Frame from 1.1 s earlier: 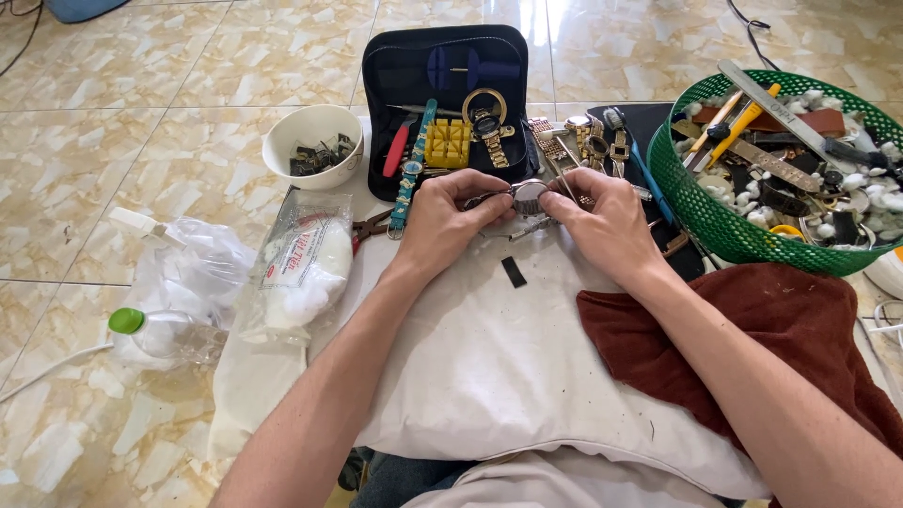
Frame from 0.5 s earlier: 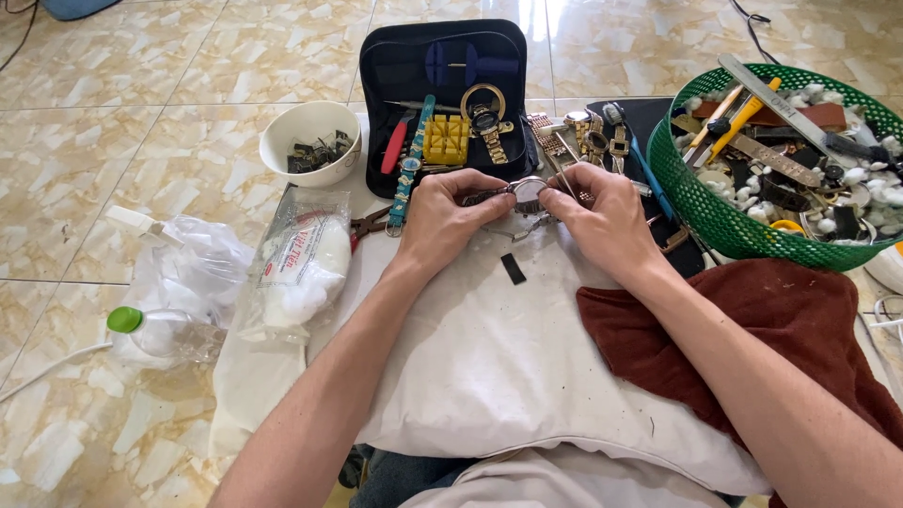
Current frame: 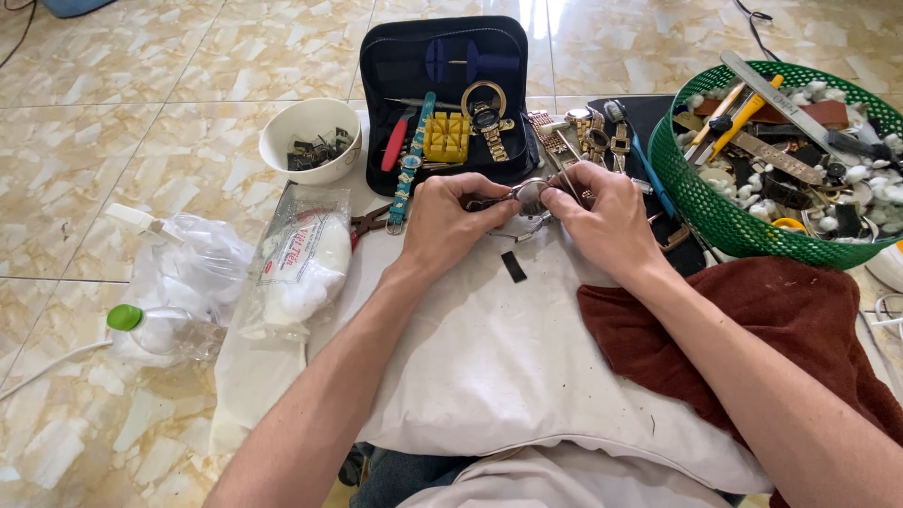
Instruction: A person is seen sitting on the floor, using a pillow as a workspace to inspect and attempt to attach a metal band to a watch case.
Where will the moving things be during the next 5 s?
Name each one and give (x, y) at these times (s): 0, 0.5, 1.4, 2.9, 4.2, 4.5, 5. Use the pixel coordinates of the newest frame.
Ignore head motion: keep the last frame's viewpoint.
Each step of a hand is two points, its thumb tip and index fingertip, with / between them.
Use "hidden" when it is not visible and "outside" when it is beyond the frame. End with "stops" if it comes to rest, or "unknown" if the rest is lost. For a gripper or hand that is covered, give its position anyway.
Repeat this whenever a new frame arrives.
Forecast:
silver watch case with band: (529, 195) (530, 196) (533, 194) (504, 203) stops
thin metal tool: (562, 172) (564, 174) (561, 176) (561, 222) (546, 216) stops
right hand: (548, 197)/(547, 188) (550, 196)/(549, 187) (548, 194)/(537, 174) (538, 229)/(542, 211) (540, 216)/(538, 213) stops

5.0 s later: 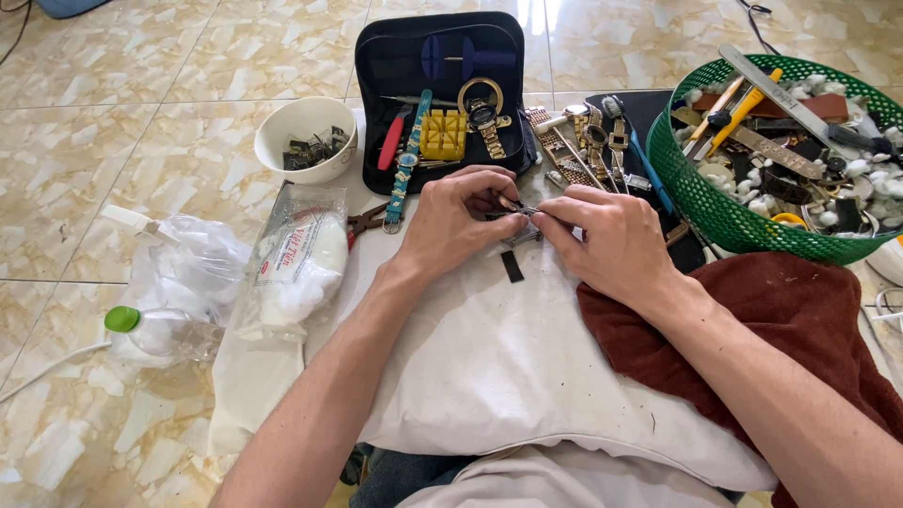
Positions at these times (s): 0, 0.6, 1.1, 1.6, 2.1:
thin metal tool: (543, 213) (539, 215) (539, 215) (566, 213) (551, 188)
left hand: (521, 222)/(517, 201) (523, 223)/(517, 203) (525, 225)/(518, 205) (523, 226)/(513, 204) (520, 232)/(523, 170)
right hand: (538, 215)/(536, 212) (537, 214)/(535, 218) (540, 213)/(538, 216) (548, 209)/(544, 203) (533, 197)/(530, 165)

